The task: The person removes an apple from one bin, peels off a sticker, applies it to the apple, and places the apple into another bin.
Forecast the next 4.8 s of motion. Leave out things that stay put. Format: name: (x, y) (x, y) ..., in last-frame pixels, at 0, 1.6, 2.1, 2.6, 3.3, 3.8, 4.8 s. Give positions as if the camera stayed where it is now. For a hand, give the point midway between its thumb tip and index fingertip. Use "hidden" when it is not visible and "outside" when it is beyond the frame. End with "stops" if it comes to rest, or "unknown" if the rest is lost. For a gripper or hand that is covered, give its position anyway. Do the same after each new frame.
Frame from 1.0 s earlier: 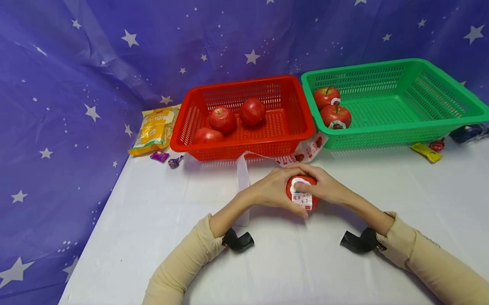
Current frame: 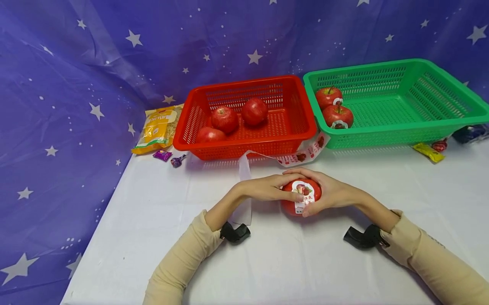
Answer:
red apple: (300, 196) (369, 90) hidden hidden (352, 97) (357, 98) (357, 98)
white printed fruit sticker: (303, 196) (374, 92) hidden hidden (355, 104) stops
left hand: (305, 191) (330, 118) (331, 117) (330, 117) (326, 116) (217, 116) unknown
right hand: (292, 193) (372, 88) unknown

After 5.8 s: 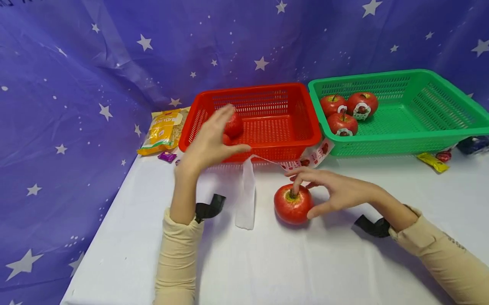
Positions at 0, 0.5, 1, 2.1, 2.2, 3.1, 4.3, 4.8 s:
red apple: (293, 204) (307, 207) stops
sticker backing strip: (269, 161) (269, 161) (308, 167) (298, 166) (298, 165) (286, 165) (295, 160) (296, 161)
white printed fruit sticker: hidden hidden (307, 178) (295, 170) (296, 169) (297, 153) (354, 118) (351, 120)
white printed fruit sticker: hidden hidden (314, 166) (315, 147) (310, 146) hidden hidden hidden
left hand: (242, 133) (307, 205) (298, 168) (303, 164) (302, 162) (298, 168) (294, 173) (300, 170)
right hand: (302, 203) (316, 172) (333, 165) (313, 145) (309, 153) (307, 160) (369, 103) (359, 106)

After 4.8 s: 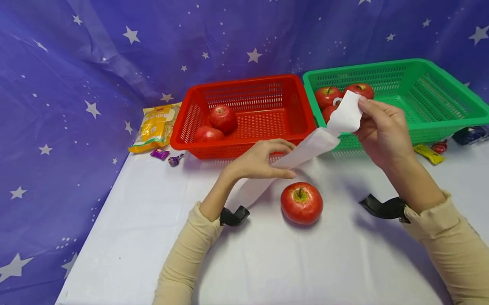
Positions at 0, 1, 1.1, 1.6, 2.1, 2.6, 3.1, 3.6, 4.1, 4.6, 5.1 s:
red apple: (301, 203) (301, 203) (301, 203) (301, 203) (301, 203) (301, 203) (301, 203) (303, 191) (303, 185) stops
sticker backing strip: (289, 159) (294, 143) (299, 153) (297, 175) (195, 220) stops
white printed fruit sticker: (345, 114) (342, 108) (343, 105) (322, 129) (299, 149) (298, 156) (325, 141) (319, 169) (316, 177) (312, 181) (308, 182)
left hand: (294, 166) (299, 149) (305, 159) (297, 180) (293, 148) (298, 160) (309, 184) (308, 190) (305, 179) (304, 176) (303, 181)
right hand: (354, 100) (354, 110) (352, 111) (320, 126) (299, 144) (298, 155) (324, 135) (313, 167) (310, 182) (307, 185) (304, 183)

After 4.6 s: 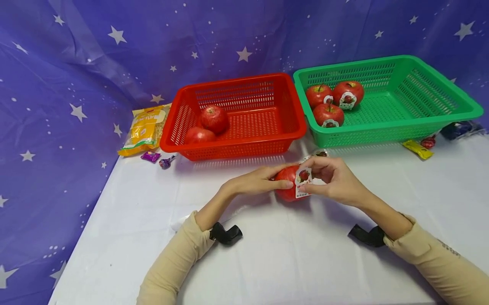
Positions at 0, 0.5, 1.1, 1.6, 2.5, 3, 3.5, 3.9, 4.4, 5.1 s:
red apple: (293, 183) (292, 184) (296, 185) (297, 192) (299, 192) (300, 195) (303, 199) (301, 200) (340, 177) hidden
white printed fruit sticker: (303, 180) (300, 182) (307, 187) (304, 188) (307, 192) (305, 194) (307, 199) (306, 202) (360, 178) hidden
left hand: (296, 175) (295, 180) (302, 190) (301, 195) (303, 198) (304, 197) (306, 199) (305, 206) (317, 135) (325, 113)
right hand: (299, 185) (296, 183) (295, 174) (286, 186) (291, 181) (291, 177) (291, 183) (298, 202) (333, 155) unknown

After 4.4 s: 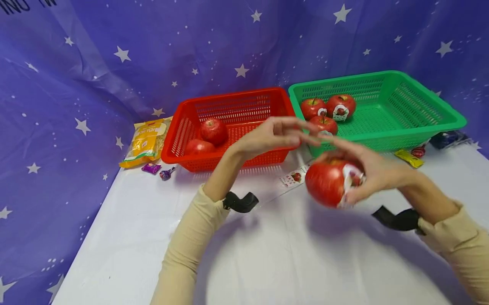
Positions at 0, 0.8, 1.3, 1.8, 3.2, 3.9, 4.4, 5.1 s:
red apple: (332, 181) hidden hidden hidden (348, 123) stops
red apple: (199, 148) (199, 148) (199, 148) (199, 148) (198, 128) (277, 213) (286, 216) (286, 216)
white printed fruit sticker: (351, 182) hidden hidden hidden (356, 129) stops
left hand: (310, 143) (318, 124) (318, 123) (193, 133) (173, 147) (172, 146) (263, 167) (279, 178)

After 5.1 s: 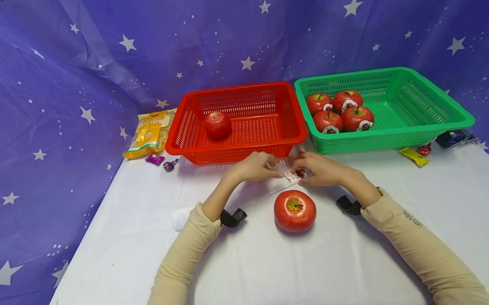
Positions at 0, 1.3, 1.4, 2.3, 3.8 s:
red apple: (295, 211) (295, 211) (295, 211) (295, 211) (290, 181)
sticker backing strip: (275, 183) (279, 183) (278, 182) (269, 186) (247, 188)
white printed fruit sticker: (295, 175) (309, 144) (314, 135) (318, 130) (294, 179)
left hand: (284, 173) (278, 186) (279, 184) (301, 174) (289, 169)
right hand: (296, 181) (318, 146) (320, 143) (319, 125) (291, 181)

